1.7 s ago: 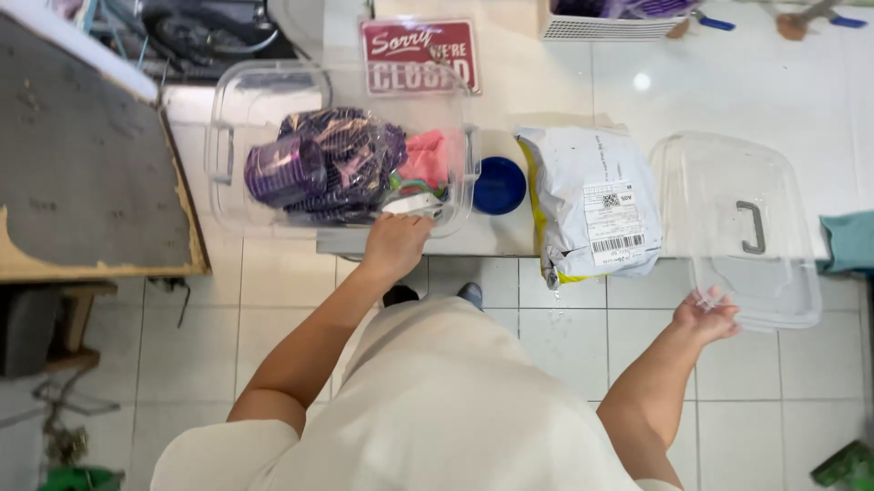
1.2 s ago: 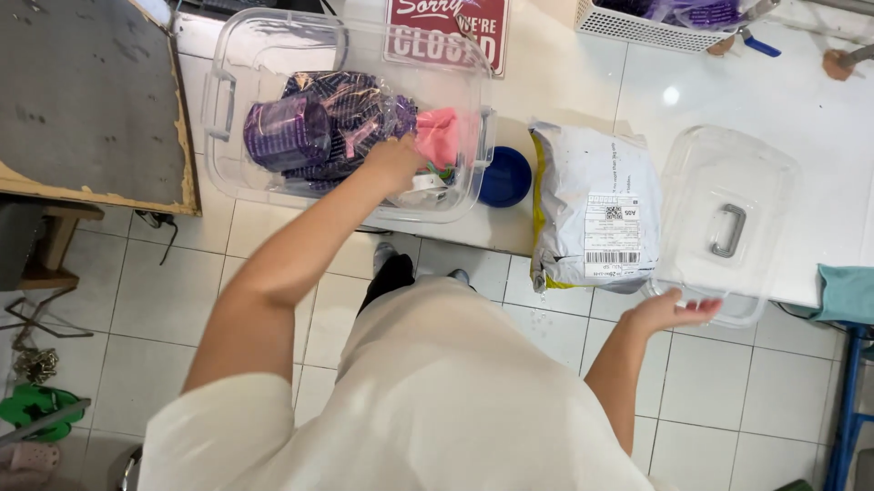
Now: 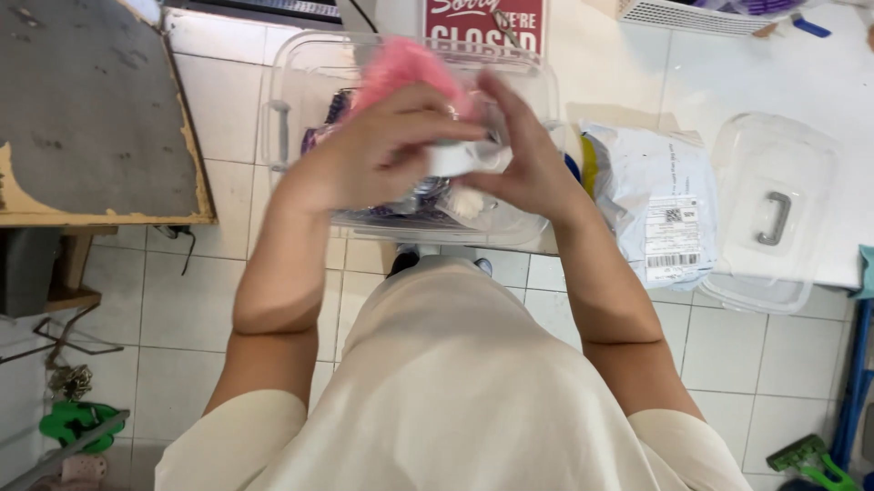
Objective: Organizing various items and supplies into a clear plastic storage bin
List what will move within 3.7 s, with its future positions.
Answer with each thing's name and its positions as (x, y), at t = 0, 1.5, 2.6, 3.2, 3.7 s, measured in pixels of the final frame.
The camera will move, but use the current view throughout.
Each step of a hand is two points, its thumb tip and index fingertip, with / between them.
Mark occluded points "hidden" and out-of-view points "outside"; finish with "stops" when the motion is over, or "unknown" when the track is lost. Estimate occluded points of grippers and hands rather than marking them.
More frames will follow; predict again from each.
pack of pink and multicolored cloths: (403, 79) (595, 187) stops
small wrapped stack of purple seals: (314, 140) (648, 90) (606, 95) stops
bag of black patterned seals: (341, 109) (411, 143) (322, 84) (378, 97) (272, 41)
bag of purple patterned seals: hidden (460, 134) (387, 153) (372, 157) (383, 147)
left hand: (421, 143)/(470, 111) (432, 130)/(434, 116) (274, 83)/(319, 51) (354, 96)/(369, 62) outside
right hand: (464, 171)/(497, 79) (655, 91)/(703, 72) (429, 114)/(415, 117) (449, 72)/(455, 59) (426, 147)/(408, 151)

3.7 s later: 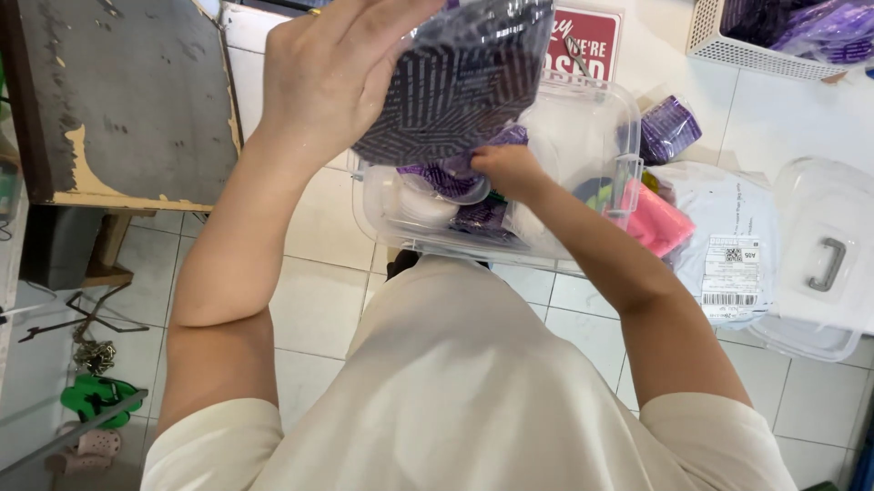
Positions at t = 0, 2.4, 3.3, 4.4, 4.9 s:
bag of black patterned seals: (451, 85) hidden (586, 57) stops
bag of purple patterned seals: (457, 166) (730, 12) (655, 74) stops
stack of white jar lids: (425, 205) (425, 205) (452, 175) (424, 188) (424, 188)
single white round lid: (557, 163) (557, 163) (570, 143) (542, 151) (542, 151)
left hand: (388, 25)/outside (695, 29)/(695, 25) (475, 205)/(479, 183) (449, 131)/(465, 117) (432, 113)/(445, 102)
right hand: (493, 168)/(474, 170) outside (597, 111)/(590, 89) (468, 130)/(458, 135) (448, 169)/(448, 164)

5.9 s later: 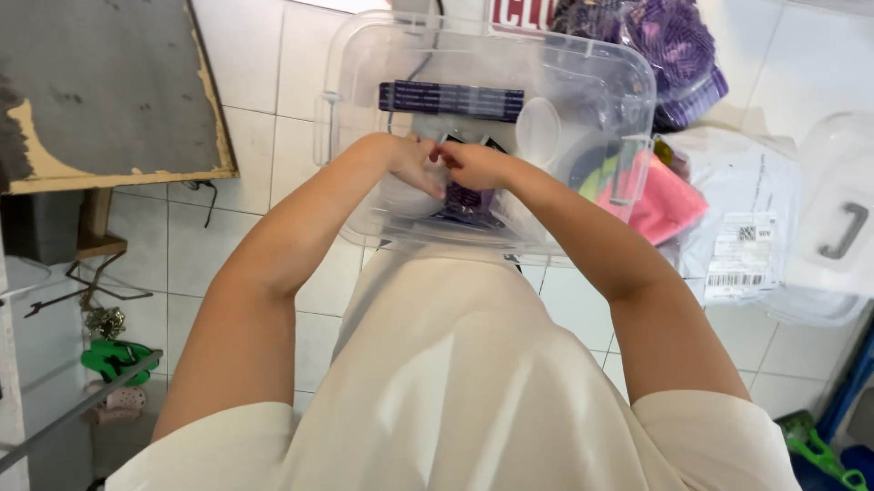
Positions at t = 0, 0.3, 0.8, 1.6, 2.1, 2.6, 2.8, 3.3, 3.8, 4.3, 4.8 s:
small purple packet: (467, 200) (474, 199) (516, 191) hidden hidden hidden hidden hidden hidden hidden hidden
bag of white cable ties: (528, 190) (528, 190) (528, 190) (528, 190) (528, 190) (528, 190) (528, 190) (553, 132) (652, 134) (652, 148) (642, 161)
green and black glue tube: (452, 142) (564, 143) (564, 143) (564, 143) (564, 143) (494, 133) (502, 122) (538, 155) (527, 165) (534, 150) (555, 161)
green and black glue tube: hidden (495, 147) (495, 147) (495, 147) (495, 147) (495, 147) (502, 155) (520, 174) (517, 181) (527, 209) (533, 173)
stack of white jar lids: (412, 194) (416, 186) (408, 157) stops
single white round lid: (537, 130) (537, 130) (537, 130) (537, 130) (537, 130) (537, 130) (537, 130) (599, 139) (664, 138) stops
flat blue packet: hidden (476, 217) (476, 217) (456, 215) (478, 229) (471, 232) (470, 224) (476, 214) stops
left hand: (442, 201)/(432, 161) (433, 215)/(445, 159) (518, 181)/(514, 182) (468, 191)/(466, 192) (461, 222)/(462, 222) (451, 228)/(458, 227) (456, 224)/(459, 217) (492, 167)/(504, 152) (507, 164)/(520, 151) (534, 192)/(547, 193) (528, 183)/(527, 131)
right hand: (449, 175)/(436, 157) (511, 231)/(497, 211) (536, 221)/(528, 189) (727, 108)/(754, 87) (471, 181)/(456, 183) (471, 205)/(464, 170) (489, 169)/(477, 148) (574, 182)/(552, 167) (671, 190)/(682, 169) (636, 212)/(643, 207) (642, 214)/(656, 214)

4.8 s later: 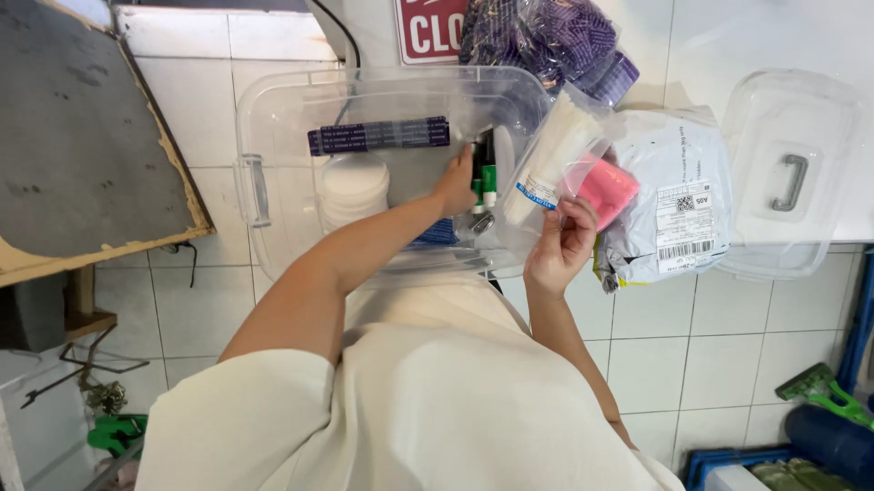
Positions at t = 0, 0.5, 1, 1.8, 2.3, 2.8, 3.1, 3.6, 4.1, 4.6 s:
long bundle of dark purple strips: (378, 136) (378, 136) (397, 150) (624, 36) (591, 55) stops
bag of white cable ties: (553, 161) (549, 166) (680, 183) (598, 108) (580, 120) stops
white and yellow courier mailer: (669, 195) (669, 195) (669, 195) (669, 195) (687, 202) (683, 208) (786, 224) (734, 191) (744, 184) (743, 186)
left hand: (469, 195)/(460, 147) (444, 176)/(456, 142) (412, 148)/(420, 138) (617, 39)/(647, 22) (671, 246)/(681, 240) (671, 256)/(672, 247) (698, 234)/(717, 219) (690, 248)/(688, 238) (739, 221)/(729, 219) (751, 236)/(725, 232)
right hand: (557, 212)/(568, 210) (563, 211)/(580, 210) (702, 210)/(739, 209) (617, 192)/(619, 172) (696, 270)/(717, 258) (727, 269)/(726, 271) (832, 229)/(841, 227) (703, 261)/(700, 255) (742, 220)/(739, 221) (753, 220)/(752, 230)

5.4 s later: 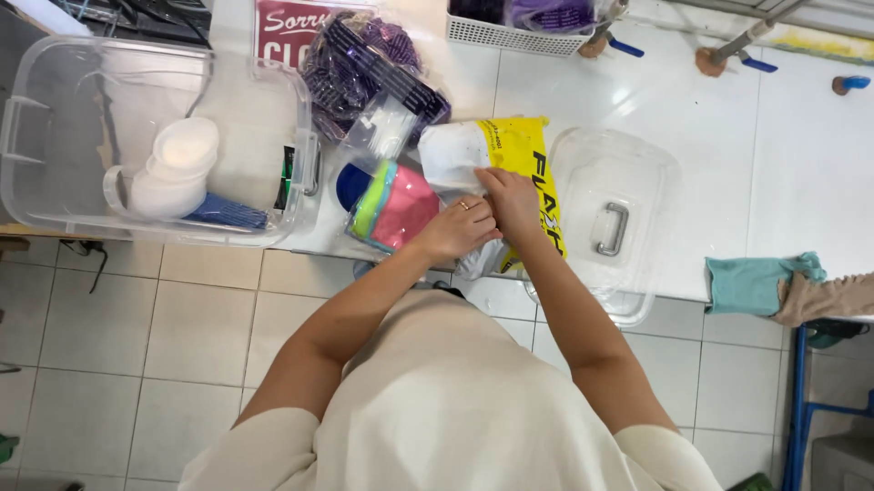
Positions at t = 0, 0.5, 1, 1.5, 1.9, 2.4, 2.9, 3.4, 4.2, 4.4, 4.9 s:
stack of white jar lids: (175, 168) (175, 168) (175, 168) (175, 168) (175, 168) (175, 168) (175, 168) (175, 168) (175, 168) (175, 168) (163, 199)
white and yellow courier mailer: (492, 177) (499, 194) (505, 175) (508, 169) (498, 173) (498, 171) (505, 167) (501, 175) (494, 181) stops
stack of dark blue jar lids: hidden (493, 197) (493, 197) (493, 197) (493, 197) (477, 236) (469, 245) (404, 245) outside outside outside
left hand: (501, 224)/(486, 222) (484, 266)/(465, 268) (443, 243)/(430, 236) (457, 241)/(458, 234) (449, 241)/(435, 223) (454, 215)/(419, 199) (464, 213)/(430, 171) (416, 192)/(363, 143) outside outside (69, 132)/(19, 58)
right hand: (489, 190)/(485, 171) (546, 109)/(539, 114) (609, 75)/(596, 74) (495, 245)/(484, 228) (482, 245)/(483, 236) (458, 235)/(458, 218) (474, 248)/(466, 234) (491, 243)/(486, 226) (194, 202)/(162, 181) (190, 168)/(149, 133) (165, 182)/(158, 163)

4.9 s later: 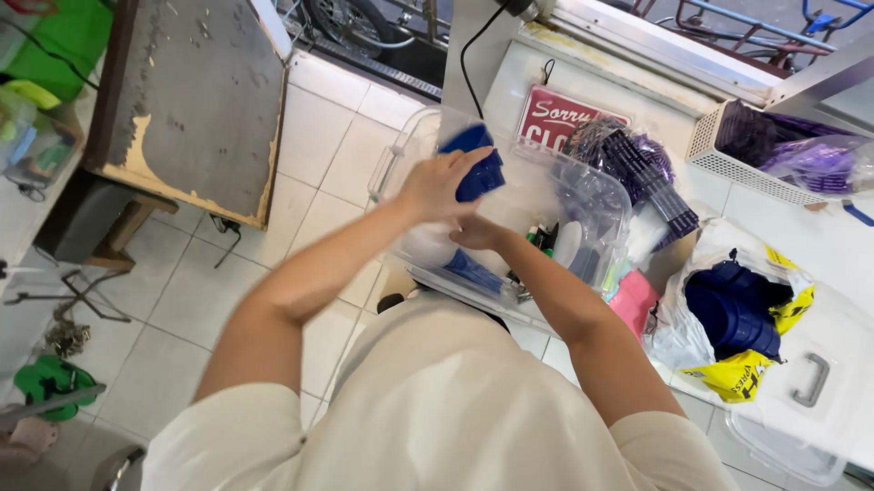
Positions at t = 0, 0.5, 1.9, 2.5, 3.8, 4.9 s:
stack of dark blue jar lids: (472, 161) (447, 184) (442, 183) (457, 200) (445, 191) (445, 191)
stack of dark blue jar lids: (740, 325) (740, 325) (740, 325) (740, 325) (792, 350) (428, 234)
left hand: (477, 206)/(488, 149) (432, 165)/(411, 173) (417, 154)/(430, 129) (441, 211)/(472, 182) (393, 195)/(401, 168) (232, 213)/(207, 297)
right hand: (450, 236)/(440, 216) (446, 242)/(441, 224) (701, 177)/(776, 137) (693, 343)/(701, 327) (783, 356)/(828, 360) (426, 267)/(409, 228)

